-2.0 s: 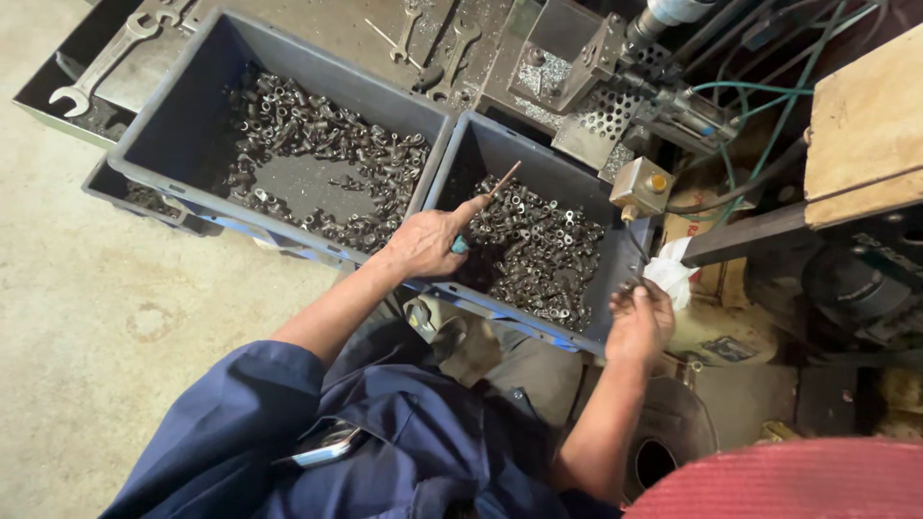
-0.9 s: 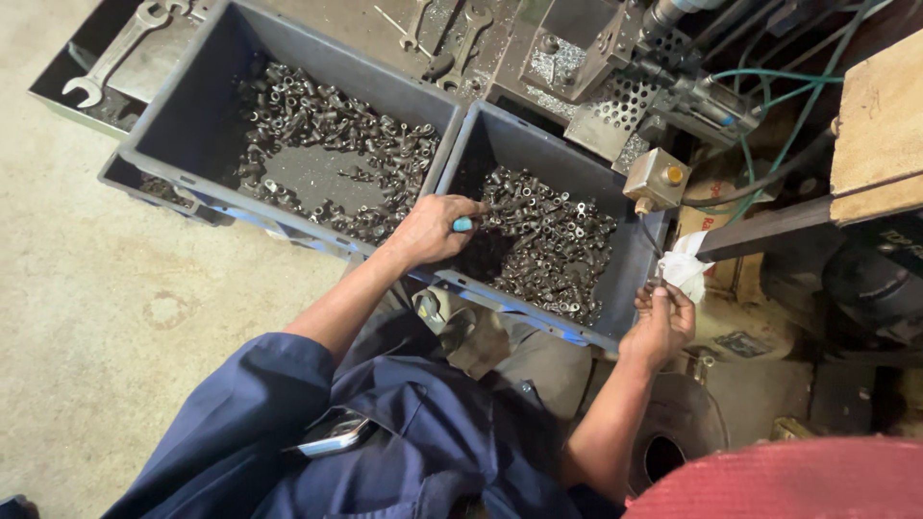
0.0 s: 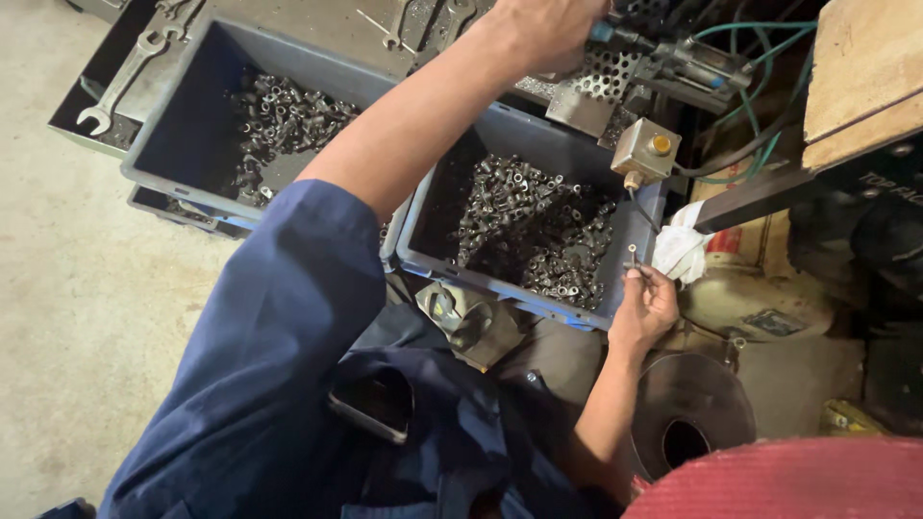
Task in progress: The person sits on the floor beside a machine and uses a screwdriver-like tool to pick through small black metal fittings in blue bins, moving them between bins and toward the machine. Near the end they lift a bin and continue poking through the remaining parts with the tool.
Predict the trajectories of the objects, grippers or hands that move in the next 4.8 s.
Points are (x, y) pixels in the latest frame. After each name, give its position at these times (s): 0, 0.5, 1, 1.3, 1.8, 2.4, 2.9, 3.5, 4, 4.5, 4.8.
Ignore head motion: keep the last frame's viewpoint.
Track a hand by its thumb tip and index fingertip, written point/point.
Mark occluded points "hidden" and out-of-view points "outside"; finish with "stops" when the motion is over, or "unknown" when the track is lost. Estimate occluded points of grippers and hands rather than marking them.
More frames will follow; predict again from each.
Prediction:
screwdriver with teal handle: (603, 27) (586, 28) (570, 28) (400, 97) (548, 47) (432, 100) (339, 151) (344, 150) (354, 170) (319, 182) (294, 190)
small dark metal rocker fitting: (633, 261) (624, 252) (616, 264) (611, 266) (597, 268) (611, 260) (571, 57) hidden hidden hidden hidden
right hand: (632, 272)/(641, 266) (625, 265)/(634, 258) (617, 276)/(626, 269) (607, 272)/(616, 265) (595, 276)/(602, 268) (610, 263)/(616, 255) (583, 47)/(586, 48) (577, 86)/(590, 69) (586, 182)/(616, 156) (525, 360)/(541, 342) (503, 401)/(516, 383)

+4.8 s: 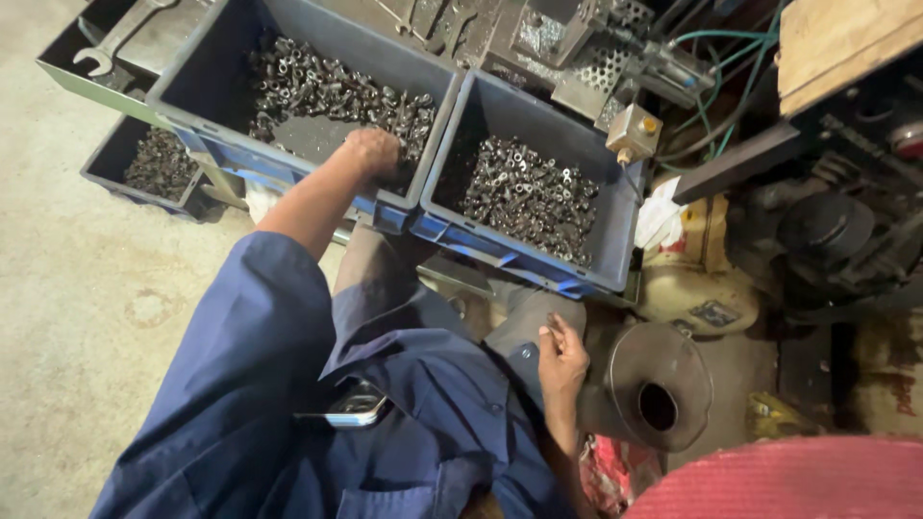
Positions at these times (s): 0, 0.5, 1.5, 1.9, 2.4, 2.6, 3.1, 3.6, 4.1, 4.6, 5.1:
screwdriver with teal handle: (370, 121) (338, 122) (335, 130) (347, 92) (376, 111) (452, 137) (529, 72) (580, 21) (546, 19) (328, 114) (334, 124)
small dark metal rocker fitting: hidden hidden hidden hidden (414, 142) (493, 185) (566, 207) (547, 212) (552, 210) (586, 49) (590, 25)
left hand: (400, 168)/(390, 163) (365, 162)/(361, 140) (361, 163)/(353, 143) (367, 144)/(357, 120) (421, 149)/(411, 143) (488, 180)/(473, 177) (513, 131)/(523, 64) (556, 13)/(558, 14) (534, 47)/(552, 32) (325, 138)/(322, 140) (334, 153)/(332, 154)
right hand: (546, 330)/(555, 315) (490, 306)/(503, 288) (423, 330)/(452, 334) (414, 300)/(438, 288) (440, 245)/(450, 220) (478, 199)/(494, 181) (555, 215)/(571, 203) (542, 224)/(553, 212) (558, 216)/(561, 209) (597, 42)/(600, 42) (604, 5)/(604, 6)

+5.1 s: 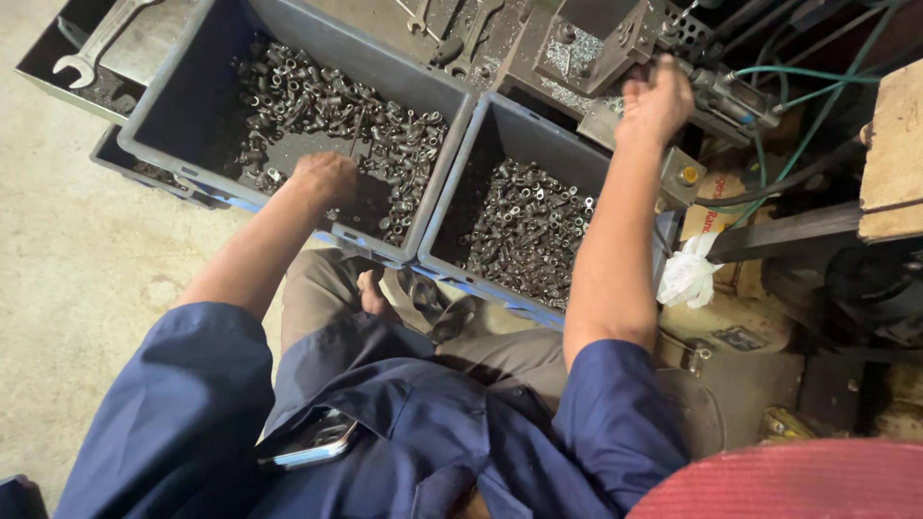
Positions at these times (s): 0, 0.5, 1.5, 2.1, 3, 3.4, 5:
screwdriver with teal handle: (350, 156) (350, 150) (403, 152) (491, 183) (500, 189) (497, 214) (666, 62)
small dark metal rocker fitting: hidden hidden (452, 194) (611, 259) (655, 270) (655, 275) (636, 270)
left hand: (350, 189)/(348, 186) (350, 192)/(346, 185) (422, 190)/(429, 189) (490, 233)/(501, 196) (477, 226)/(497, 181) (475, 225)/(490, 203) (648, 60)/(654, 50)
right hand: (672, 43)/(672, 41) (668, 177)/(690, 160) (498, 255)/(512, 222) (596, 263)/(607, 254) (653, 279)/(664, 274) (659, 283)/(667, 280) (636, 282)/(645, 278)

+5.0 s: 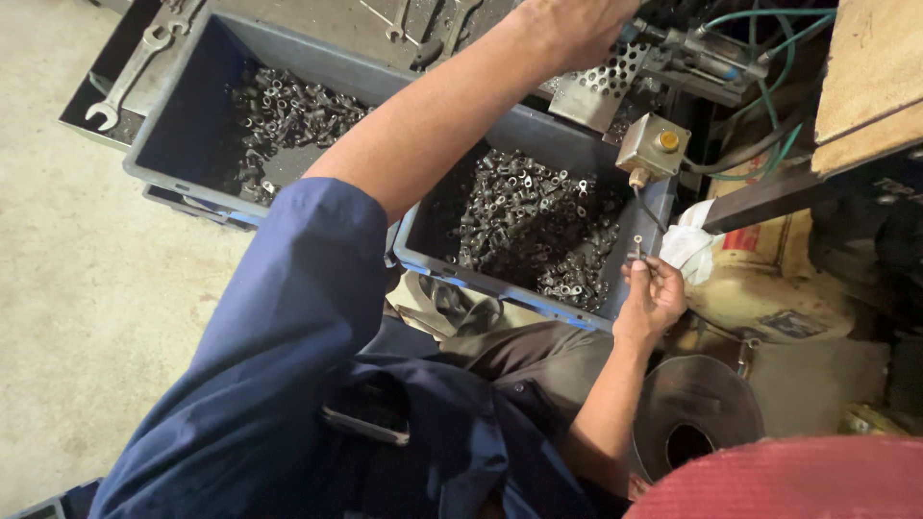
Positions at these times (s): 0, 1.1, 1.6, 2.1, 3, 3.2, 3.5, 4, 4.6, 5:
screwdriver with teal handle: (629, 26) (346, 159) (345, 163) (343, 162) (343, 160) (344, 161) (344, 159) (344, 159) (303, 124) (304, 148)
small dark metal rocker fitting: (637, 252) (635, 41) (632, 36) hidden hidden hidden hidden hidden hidden hidden
small dark metal rocker fitting: hidden hidden hidden hidden hidden hidden (548, 186) (593, 178) (607, 202) (601, 206)
left hand: (609, 27)/(615, 16) (344, 212)/(344, 170) (344, 209)/(345, 170) (343, 206)/(343, 172) (341, 203)/(343, 171) (342, 203)/(343, 172) (342, 202)/(343, 172) (341, 198)/(344, 172) (294, 148)/(301, 146) (308, 187)/(307, 181)
right hand: (638, 264)/(648, 259) (652, 22)/(653, 22) (637, 21)/(640, 17) (655, 151)/(680, 128) (544, 194)/(540, 177) (547, 194)/(542, 177) (549, 186)/(547, 177) (602, 187)/(598, 178) (619, 217)/(615, 203) (620, 221)/(616, 215)

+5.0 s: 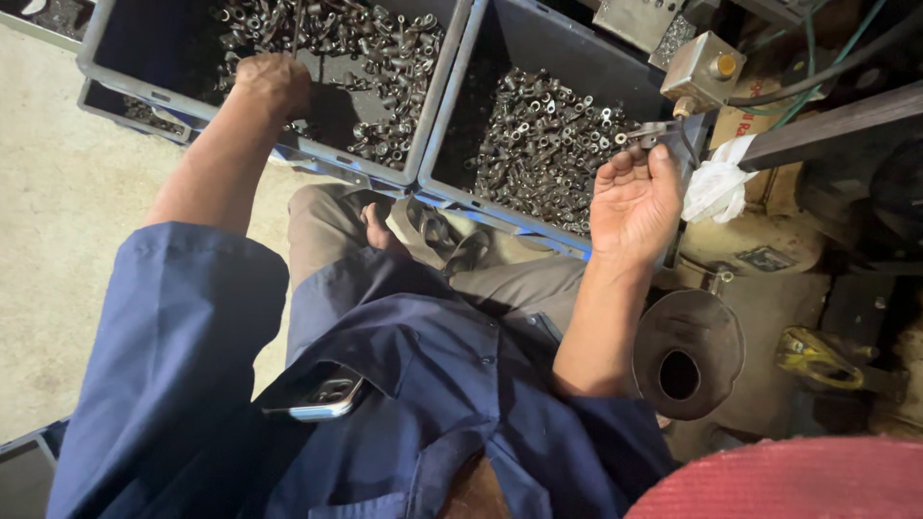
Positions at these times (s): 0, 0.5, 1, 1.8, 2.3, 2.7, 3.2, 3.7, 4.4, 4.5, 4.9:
screwdriver with teal handle: (294, 52) outside (289, 16) (291, 52) (312, 54) (501, 72) (486, 89) (468, 70) (348, 28) stops
small dark metal rocker fitting: (645, 134) (631, 151) (601, 140) outside (633, 54) (560, 123) (557, 140) (548, 129) hidden hidden hidden
left hand: (302, 101)/(299, 94) (296, 20)/(295, 21) (312, 54)/(304, 55) (335, 82)/(325, 67) (354, 78)/(346, 62) (535, 127)/(545, 86) (530, 142)/(529, 123) (502, 116)/(499, 92) (349, 71)/(346, 72) stops
right hand: (663, 150)/(659, 144) (640, 168)/(645, 165) (599, 146)/(600, 141) outside (657, 64)/(645, 64) (598, 136)/(585, 132) (599, 134)/(583, 140) (597, 133)/(583, 130) (573, 186)/(585, 172) (580, 182)/(589, 166) (588, 173)/(594, 155)

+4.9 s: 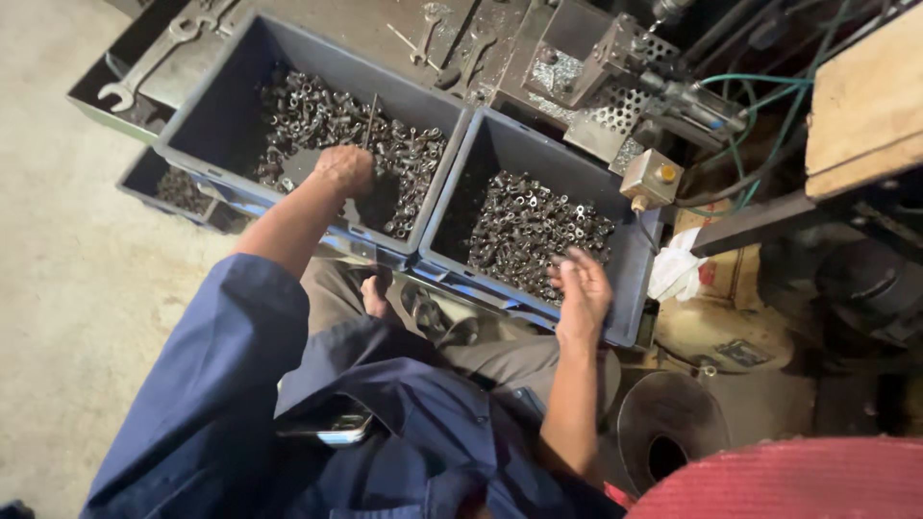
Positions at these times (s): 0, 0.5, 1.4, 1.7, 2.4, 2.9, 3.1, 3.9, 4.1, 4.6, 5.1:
screwdriver with teal handle: (368, 144) (370, 130) (596, 101) (633, 80) (495, 213) (499, 213) (500, 212) (386, 180) hidden hidden hidden
small dark metal rocker fitting: hidden hidden (583, 266) (574, 262) (615, 128) (627, 86) hidden hidden hidden hidden hidden
left hand: (365, 181)/(362, 179) (398, 176)/(386, 159) (570, 114)/(581, 104) (621, 76)/(623, 71) (474, 231)/(489, 210) (474, 234)/(488, 209) (478, 227)/(494, 203) (378, 196)/(375, 196) (389, 208)/(381, 204) (383, 206)/(378, 201) (386, 201)/(376, 194)
right hand: (566, 266)/(570, 251) (534, 269)/(543, 250) (574, 272)/(585, 260) (568, 272)/(581, 266) (626, 130)/(631, 126) (638, 69)/(642, 68) (629, 112)/(642, 97) (570, 228)/(587, 208) (497, 264)/(503, 237) (541, 254)/(531, 244) (521, 262)/(525, 247)

